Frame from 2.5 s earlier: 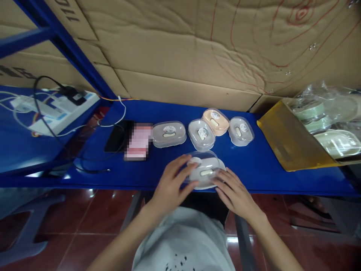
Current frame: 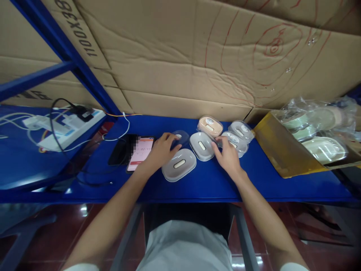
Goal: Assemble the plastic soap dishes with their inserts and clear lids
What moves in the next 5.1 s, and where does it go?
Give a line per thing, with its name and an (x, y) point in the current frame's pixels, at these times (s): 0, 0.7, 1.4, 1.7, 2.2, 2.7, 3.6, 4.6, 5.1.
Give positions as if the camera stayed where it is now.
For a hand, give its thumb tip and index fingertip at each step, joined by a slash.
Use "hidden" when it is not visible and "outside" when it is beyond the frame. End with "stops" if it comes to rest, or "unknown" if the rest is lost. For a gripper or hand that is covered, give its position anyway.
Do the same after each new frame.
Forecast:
gray slotted soap dish insert: (235, 145) (235, 145) (233, 143) (233, 142) (228, 147) (223, 137) (233, 154) stops
clear lid with sticker: (235, 142) (235, 141) (234, 140) (233, 140) (251, 150) stops
gray slotted soap dish insert: (179, 165) (186, 154) (183, 125) (177, 129) (160, 127) stops
clear lid with sticker: (179, 139) (170, 136) stops
gray slotted soap dish insert: (202, 146) (205, 142) (208, 132) (194, 142) stops
cream soap dish base: hidden (207, 151) (207, 151) (207, 151) (203, 145) (198, 143) (198, 146) (203, 154) (205, 155)
peach slotted soap dish insert: (210, 127) (210, 127) (210, 127) (210, 127) (210, 127) (210, 127) (206, 125) (205, 117) (202, 122)
clear lid with sticker: (210, 123) (210, 123) (210, 123) (210, 123) (210, 123) (210, 123) (218, 119) (218, 126) (218, 126)
left hand: (178, 145)/(178, 139) (181, 161)/(182, 160) (183, 136)/(184, 135) (184, 138)/(187, 131) (207, 176)/(212, 161) (207, 167)/(212, 158) (203, 166)/(206, 164) stops
right hand: (212, 143)/(215, 140) (207, 153)/(205, 148) (219, 132)/(217, 130) (232, 146)/(232, 134) (231, 148)/(231, 142) (231, 145)/(230, 142) (214, 131)/(211, 127) (214, 120)/(209, 117) (237, 133)/(240, 120)

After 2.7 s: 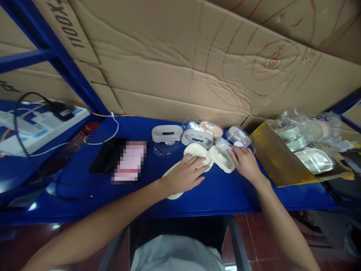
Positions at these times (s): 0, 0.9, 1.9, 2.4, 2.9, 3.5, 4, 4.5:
gray slotted soap dish insert: (225, 148) (239, 170) (239, 170) (239, 170) (239, 170) (239, 170) (239, 170) (234, 170)
cream soap dish base: (173, 190) (173, 190) (173, 190) (173, 190) (173, 190) (173, 190) (164, 180) (176, 182)
cream soap dish base: (199, 155) (199, 158) (205, 168) stops
peach slotted soap dish insert: (211, 129) (205, 133) (204, 124) (201, 129) stops
clear lid with sticker: (210, 126) (218, 127) (221, 137) stops
gray slotted soap dish insert: (237, 135) (237, 135) (237, 135) (237, 137) (237, 138) (235, 138) (233, 127) (217, 131)
left hand: (204, 177)/(209, 167) (200, 175)/(203, 173) (201, 178)/(200, 176) (200, 178)/(201, 176) (201, 178)/(201, 176) (201, 179)/(202, 177) (199, 184)/(201, 178) (165, 200)/(175, 190)
right hand: (229, 154)/(227, 149) (211, 138)/(208, 134) (212, 127)/(207, 123) (233, 141)/(236, 127) (241, 133)/(240, 126) (230, 142)/(231, 134) (236, 130)/(233, 124) (235, 172)/(227, 159)

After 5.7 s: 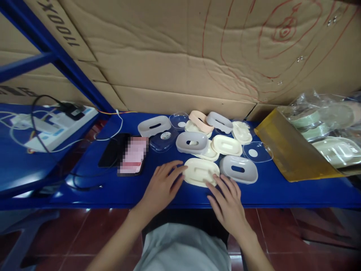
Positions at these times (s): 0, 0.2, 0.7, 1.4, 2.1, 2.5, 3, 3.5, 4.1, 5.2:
gray slotted soap dish insert: (239, 169) (239, 169) (239, 169) (239, 169) (225, 169) (226, 175) (228, 175) (222, 178) (218, 182) (224, 171)
clear lid with sticker: (257, 152) (257, 152) (257, 152) (257, 152) (257, 152) (257, 152) (256, 157) (259, 169) (261, 162) (266, 160)
cream soap dish base: (227, 145) (227, 145) (227, 145) (227, 145) (227, 145) (227, 145) (227, 145) (227, 145) (228, 151) (239, 155)
gray slotted soap dish insert: (192, 142) (192, 143) (187, 146) (191, 170) (187, 181) (178, 174) (180, 170) stops
left hand: (182, 175)/(187, 167) (181, 159)/(186, 146) (184, 157)/(188, 153) (183, 186)/(189, 178) (180, 194)/(182, 183) (173, 187)/(173, 177) (191, 188)/(196, 178) (212, 194)/(218, 189) (208, 196)/(209, 189) (200, 183)/(201, 170)
right hand: (211, 197)/(205, 184) (215, 196)/(209, 186) (210, 202)/(203, 188) (202, 192)/(196, 180) (225, 185)/(219, 175) (232, 192)/(223, 181) (257, 170)/(251, 164) (264, 185)/(255, 176) (235, 165)/(231, 159) (282, 170)/(281, 161)

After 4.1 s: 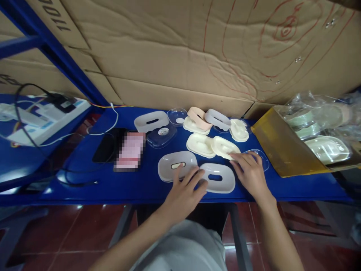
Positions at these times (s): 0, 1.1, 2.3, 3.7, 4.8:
gray slotted soap dish insert: (216, 178) (222, 167) stops
clear lid with sticker: (257, 159) (262, 156) (176, 168) (182, 161) (183, 160)
cream soap dish base: (226, 148) (236, 152) stops
clear lid with sticker: (161, 135) (161, 135) (161, 135) (169, 134) (169, 139)
gray slotted soap dish insert: (177, 166) (177, 166) (174, 173) (181, 165) (182, 163)
left hand: (206, 191)/(206, 185) (198, 179)/(199, 166) (175, 184)/(167, 157) (170, 144)/(166, 132) (181, 174)/(187, 163)
right hand: (232, 162)/(229, 156) (276, 166)/(275, 158) (178, 172)/(166, 161) (180, 173)/(173, 154) (244, 169)/(239, 160)

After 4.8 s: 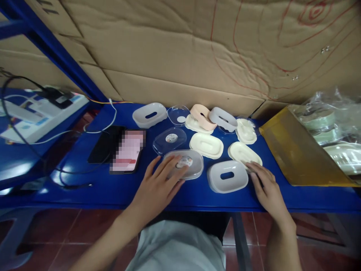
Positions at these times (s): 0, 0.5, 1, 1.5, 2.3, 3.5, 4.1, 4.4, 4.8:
gray slotted soap dish insert: (227, 176) (228, 184) (235, 176) (225, 182) (215, 184) (212, 185) (218, 186) (220, 186) (222, 183)
clear lid with sticker: (184, 163) (173, 163) stops
cream soap dish base: (245, 155) (252, 169) (237, 191) hidden hidden hidden hidden hidden hidden
clear lid with sticker: (170, 141) (170, 141) (170, 141) (170, 141) (170, 141) (213, 158) (218, 181) (220, 182) (223, 180)
gray slotted soap dish insert: (183, 166) (173, 166) stops
cream soap dish base: (206, 145) (206, 145) (206, 145) (206, 145) (215, 155) (223, 155) stops
left hand: (181, 180)/(188, 168) (222, 197)/(223, 191) (227, 191)/(229, 186) (215, 197)/(219, 191) (202, 200)/(212, 191) (200, 198)/(201, 183) (204, 200)/(205, 180) (207, 202)/(209, 181) (216, 197)/(221, 168)
right hand: (252, 176)/(246, 165) (255, 189)/(251, 180) (247, 198)/(251, 178) (241, 192)/(236, 175) (219, 151)/(206, 146) (227, 168)/(221, 153) (226, 194)/(223, 185) (222, 201)/(220, 193) (224, 198)/(220, 185)

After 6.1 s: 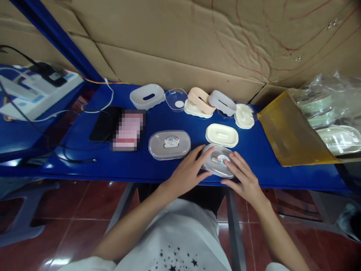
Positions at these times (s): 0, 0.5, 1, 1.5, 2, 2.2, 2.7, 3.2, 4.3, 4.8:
gray slotted soap dish insert: (218, 162) (219, 163) (219, 163) (208, 153) (199, 152) (187, 150) (182, 146) stops
clear lid with sticker: (170, 143) (170, 143) (170, 143) (166, 130) (163, 122) stops
gray slotted soap dish insert: (148, 96) (148, 96) (148, 96) (148, 96) (148, 96) (148, 96) (148, 96) (152, 76) (227, 153) (224, 149)
clear lid with sticker: (219, 160) (220, 161) (220, 160) (209, 150) (200, 150) (188, 147) (183, 143) stops
gray slotted soap dish insert: (169, 146) (169, 146) (169, 146) (166, 134) (163, 125) stops
cream soap dish base: (222, 135) (222, 135) (222, 135) (222, 135) (222, 135) (222, 135) (222, 135) (222, 135) hidden (227, 162)
left hand: (210, 171)/(216, 147) (211, 172)/(216, 147) (211, 173)/(216, 148) (170, 144)/(173, 133) (192, 163)/(197, 155) (183, 162)/(186, 154) (181, 162)/(184, 153) (179, 160)/(182, 151) (215, 166)/(216, 165) (215, 159)/(220, 156)
right hand: (223, 178)/(225, 163) (225, 178)/(227, 161) (224, 178)/(227, 163) (216, 168)/(216, 151) (203, 113)/(201, 103) (208, 114)/(205, 109) (181, 108)/(171, 101) (164, 93)/(163, 88) (252, 164)/(249, 149) (234, 165)/(231, 154)

